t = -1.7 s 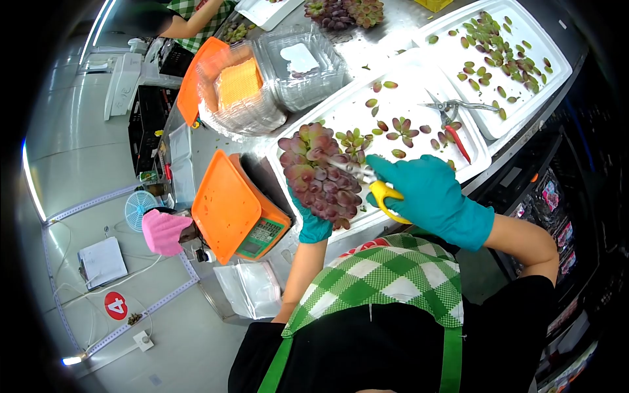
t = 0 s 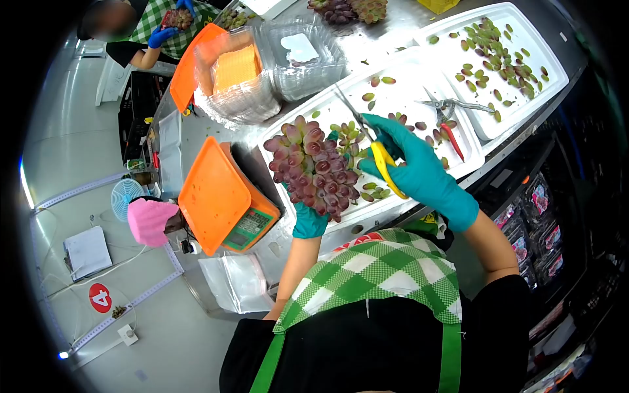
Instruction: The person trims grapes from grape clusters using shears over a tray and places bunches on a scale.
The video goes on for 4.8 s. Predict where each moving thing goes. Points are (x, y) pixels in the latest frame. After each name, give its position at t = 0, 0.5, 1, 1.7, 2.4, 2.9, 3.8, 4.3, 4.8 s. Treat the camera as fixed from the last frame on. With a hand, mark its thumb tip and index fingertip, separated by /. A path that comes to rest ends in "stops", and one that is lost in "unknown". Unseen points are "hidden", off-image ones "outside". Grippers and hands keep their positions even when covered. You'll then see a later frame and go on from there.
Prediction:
purple grape-like succulent cluster: hidden (311, 173) (315, 172) (330, 168) hidden hidden (294, 208) (301, 190) (304, 178)
yellow and teal handled scissors: (377, 150) (352, 164) (353, 173) (372, 165) (367, 156) (411, 157) stops
right hand: (362, 167)/(365, 121) (338, 185)/(343, 133) (339, 187)/(351, 133) (356, 177)/(364, 142) (354, 174)/(356, 137) (418, 162)/(420, 150) (352, 239)/(348, 234) (323, 233)/(324, 209) (322, 205)/(325, 192)

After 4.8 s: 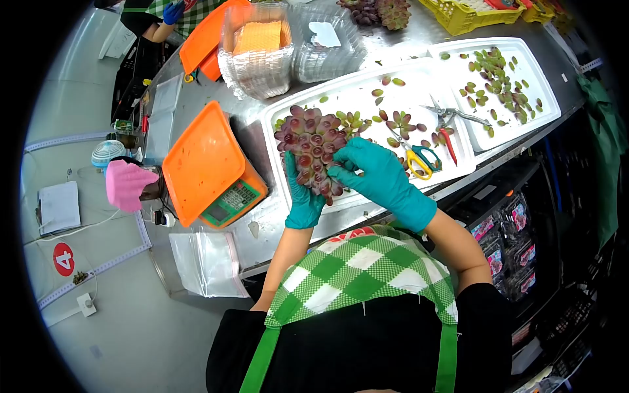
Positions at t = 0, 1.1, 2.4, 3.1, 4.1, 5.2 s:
yellow and teal handled scissors: (411, 152) (406, 161) (369, 160) (362, 152) (378, 171) (382, 143)
right hand: (333, 172)/(339, 160) (407, 170)/(403, 157) (405, 165)/(377, 141) (346, 175)/(364, 130) (377, 184)/(374, 146) (394, 145)/(378, 112)

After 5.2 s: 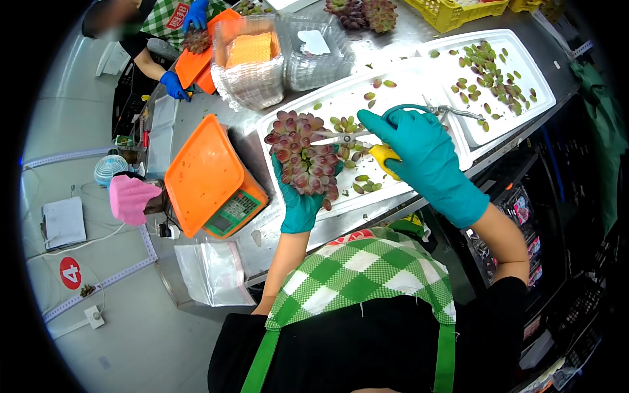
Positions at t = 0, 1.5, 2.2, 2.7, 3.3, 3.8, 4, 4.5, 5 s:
purple grape-like succulent cluster: (305, 155) (316, 155) (310, 153) (306, 154) (294, 160) (359, 148) (365, 145) (324, 163) (269, 185)
yellow and teal handled scissors: (370, 145) hidden (350, 162) (357, 164) (391, 163) (401, 160) stops
left hand: (276, 156)/(304, 134) (290, 153)/(314, 135) (279, 156)/(308, 135) (274, 158)/(296, 137) (266, 161)/(294, 138) (323, 149)/(311, 123) (320, 148)/(312, 123) (284, 166)/(312, 143) (214, 211)/(237, 175)
right hand: (382, 147)/(363, 116) (367, 151)/(367, 145) (395, 158)/(386, 147) (396, 161)/(380, 146) (393, 169)/(397, 153) (386, 124)/(354, 117) (391, 125)/(359, 118) (351, 137)/(328, 132) (255, 163)/(252, 162)

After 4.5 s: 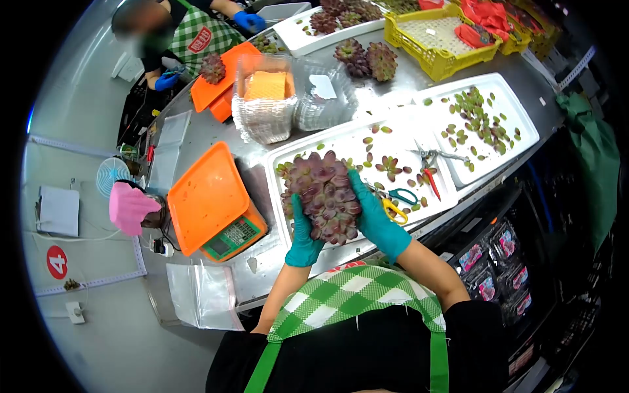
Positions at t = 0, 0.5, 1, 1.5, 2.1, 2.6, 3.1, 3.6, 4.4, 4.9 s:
purple grape-like succulent cluster: (325, 196) (274, 213) (222, 208) (197, 196) (196, 196) (196, 196) (196, 196) (200, 195) (204, 203) (201, 201)
red handled pruning shears: (428, 160) (428, 160) (428, 160) (428, 160) (428, 160) (428, 160) (426, 159) (408, 163) (227, 198) (226, 191)
left hand: (294, 194)/(318, 177) (224, 227)/(248, 198) (197, 245)/(175, 232) (176, 205)/(176, 193) (158, 255)/(159, 247) (173, 255)/(173, 246) (183, 229)/(172, 219) (201, 187)/(189, 164) (196, 194)/(197, 179) (193, 189)/(190, 171)
right hand: (353, 172)/(333, 168) (268, 189)/(262, 188) (217, 196)/(205, 202) (193, 208)/(205, 195) (375, 178)/(380, 161) (420, 176)/(425, 155) (430, 188)/(442, 142) (399, 181)/(403, 154) (225, 203)/(237, 210) (225, 193)/(240, 199)

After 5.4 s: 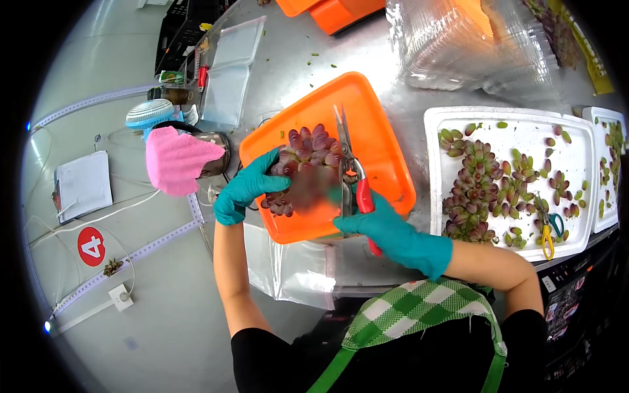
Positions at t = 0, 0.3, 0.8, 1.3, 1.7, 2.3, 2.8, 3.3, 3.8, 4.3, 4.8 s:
purple grape-like succulent cluster: (306, 170) (311, 171) hidden hidden hidden hidden (346, 232) (388, 234) (447, 241) (492, 239) (488, 233)
red handled pruning shears: (354, 172) (348, 183) (381, 290) (422, 327) (409, 349) (385, 358) (392, 374) (400, 390) (502, 317) (548, 271) (556, 232)
right hand: (336, 220)/(336, 199) (320, 232)/(324, 196) (377, 337)/(349, 286) (444, 349)/(450, 343) (429, 370)/(437, 373) (409, 383)/(425, 387) outside outside (510, 341)/(528, 328) (547, 293)/(556, 269) (557, 257)/(565, 240)

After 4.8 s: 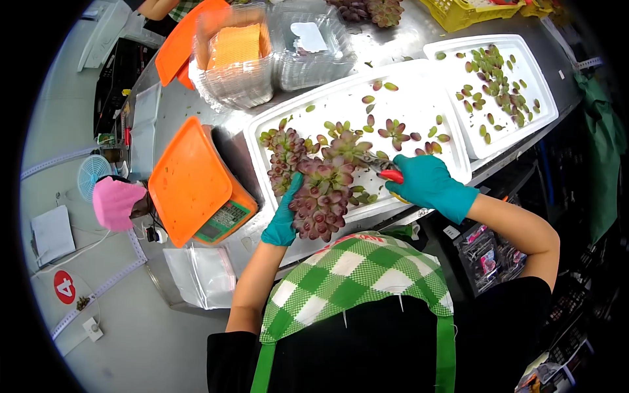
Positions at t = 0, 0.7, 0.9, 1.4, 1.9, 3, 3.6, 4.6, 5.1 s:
purple grape-like succulent cluster: (322, 196) (278, 170) (269, 165) (224, 186) (216, 186) (236, 194) (155, 210) (167, 200) (167, 200)
red handled pruning shears: (381, 167) (344, 166) (336, 142) (259, 189) (206, 231) (173, 291) (285, 190) (361, 152) (416, 141)
left hand: (298, 171)/(330, 166) (233, 205)/(234, 128) (229, 281)/(177, 146) (257, 213)/(229, 177) (243, 201)/(212, 184) (259, 232)/(229, 192) (161, 224)/(154, 204) (142, 222)/(147, 215) (166, 270)/(174, 264)
right hand: (390, 189)/(402, 171) (312, 222)/(309, 165) (291, 221)/(292, 145) (253, 229)/(234, 164) (251, 216)/(157, 207) (163, 270)/(125, 261) (330, 192)/(257, 157) (394, 169)/(352, 132) (422, 165)/(420, 129)

